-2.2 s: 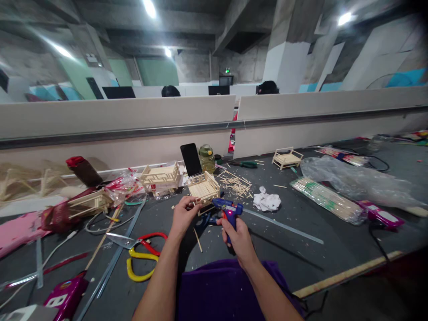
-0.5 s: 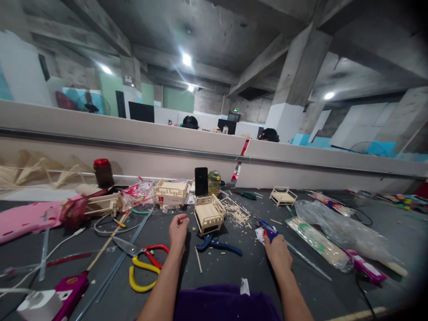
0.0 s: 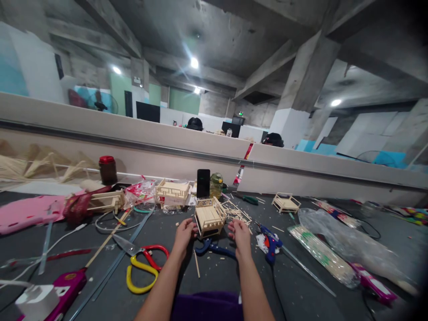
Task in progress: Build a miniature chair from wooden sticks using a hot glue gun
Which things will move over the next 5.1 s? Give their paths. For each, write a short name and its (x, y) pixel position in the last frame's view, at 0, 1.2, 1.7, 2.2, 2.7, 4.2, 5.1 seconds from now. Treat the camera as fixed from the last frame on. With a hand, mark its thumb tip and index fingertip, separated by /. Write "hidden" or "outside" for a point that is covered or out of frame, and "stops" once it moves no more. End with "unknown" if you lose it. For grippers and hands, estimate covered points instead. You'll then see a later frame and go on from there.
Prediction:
miniature wooden stick chair: (210, 217) (215, 217) (214, 219) (217, 217) (223, 214) (209, 215) (209, 215)
left hand: (195, 223)/(193, 220) (216, 232)/(211, 230) (200, 230)/(196, 217) (205, 225)/(196, 215) (215, 226)/(205, 209) unknown
right hand: (233, 221)/(232, 221) (230, 223)/(233, 221) (228, 227)/(234, 221) (230, 231)/(232, 222) unknown

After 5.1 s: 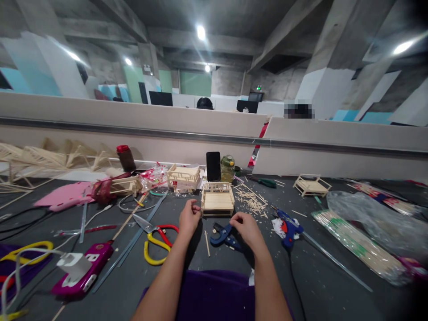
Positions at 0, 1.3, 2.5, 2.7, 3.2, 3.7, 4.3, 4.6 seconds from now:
dark blue cutting pliers: (226, 235) (228, 239) (232, 237) (242, 232) (228, 215) (217, 222) (239, 207) (247, 215)
small cut wooden stick pieces: hidden (221, 217) hidden hidden (196, 199) (201, 200) hidden hidden
left hand: (198, 212)/(197, 202) (222, 209)/(223, 213) (191, 210)/(193, 210) (193, 203)/(193, 204) (197, 199)/(196, 195) (204, 204)/(202, 199) (211, 200)/(211, 201) (219, 205)/(218, 204)
right hand: (232, 222)/(230, 224) (228, 222)/(225, 218) (241, 256)/(245, 260) (246, 249)/(250, 255) (231, 240)/(234, 238) (222, 239)/(221, 234) (245, 224)/(244, 221) (241, 226)/(240, 209)

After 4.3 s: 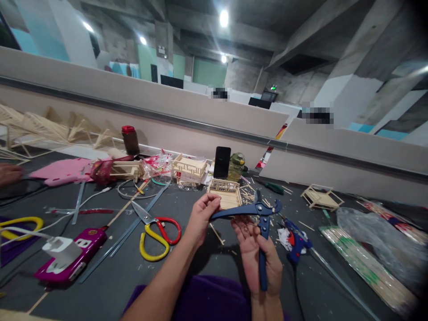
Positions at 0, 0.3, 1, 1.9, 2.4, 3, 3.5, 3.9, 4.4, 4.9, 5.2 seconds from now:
dark blue cutting pliers: (257, 215) (266, 225) (235, 223) (266, 223) (236, 223) (231, 221) (228, 222) stops
small cut wooden stick pieces: hidden hidden (226, 209) (230, 217) (221, 205) (218, 205) (216, 207) (213, 205) (212, 205) (217, 202) (216, 204)
left hand: (221, 199)/(220, 200) (230, 206)/(227, 205) (233, 212)/(228, 207) (235, 221)/(232, 217) (226, 207)/(220, 204) (225, 209)/(220, 203) (225, 209)/(221, 206) (224, 206)/(220, 209) (223, 207)/(220, 211) (227, 205)/(223, 210) (227, 209)/(223, 209)
right hand: (259, 234)/(258, 230) (254, 235)/(253, 214) (220, 245)/(220, 233) (247, 232)/(254, 223) (235, 242)/(238, 221) (233, 245)/(236, 220) (232, 247)/(233, 221) stops

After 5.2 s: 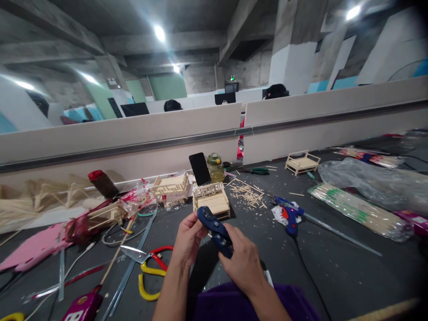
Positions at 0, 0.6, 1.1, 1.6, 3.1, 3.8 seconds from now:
dark blue cutting pliers: (214, 228) (215, 230) (216, 231) (219, 228) (237, 227) (256, 220)
small cut wooden stick pieces: (197, 217) (198, 217) (201, 216) (208, 217) (204, 215) hidden
left hand: (207, 218)/(207, 218) (206, 219)/(206, 224) (205, 217)/(205, 224) (212, 216)/(211, 222) (207, 218)/(205, 212) (186, 218)/(186, 220)
right hand: (227, 250)/(219, 226) (225, 252)/(219, 238) (223, 250)/(221, 246) (220, 240)/(224, 244) (227, 234)/(226, 230) (245, 222)/(259, 213)

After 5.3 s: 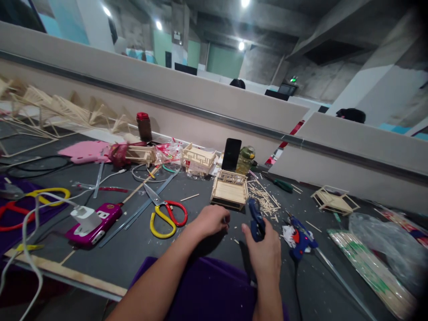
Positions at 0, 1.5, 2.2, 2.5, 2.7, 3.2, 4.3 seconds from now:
dark blue cutting pliers: (256, 219) (214, 225) (196, 202) (163, 199) stops
small cut wooden stick pieces: hidden (165, 188) (169, 181) (193, 180) (207, 187) (209, 194) hidden
left hand: (226, 226)/(228, 223) (171, 181)/(170, 185) (146, 172)/(170, 165) (172, 171)/(191, 164) (191, 175)/(207, 170) (193, 179)/(210, 176) (185, 183)/(186, 178)
right hand: (246, 225)/(264, 219) (208, 233)/(221, 215) (168, 201)/(173, 192) (217, 186)/(214, 186) (212, 189)/(213, 178) (215, 196)/(209, 187) (239, 187)/(234, 187)

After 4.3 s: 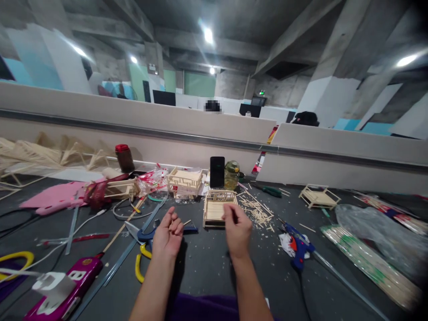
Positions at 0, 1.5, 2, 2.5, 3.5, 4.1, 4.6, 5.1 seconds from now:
miniature wooden stick chair: (219, 208) (219, 208) (220, 207) (215, 201) (214, 202) (213, 201) (216, 199) (225, 200)
left hand: (174, 214)/(174, 208) (204, 210)/(201, 205) (205, 217)/(202, 214) (204, 214)/(197, 212) stops
right hand: (228, 208)/(224, 208) (246, 207)/(242, 205) (246, 205)/(241, 204) (244, 201)/(239, 199) (239, 205)/(236, 199) (237, 205)/(234, 197) (234, 205)/(234, 199) (236, 210)/(240, 201)

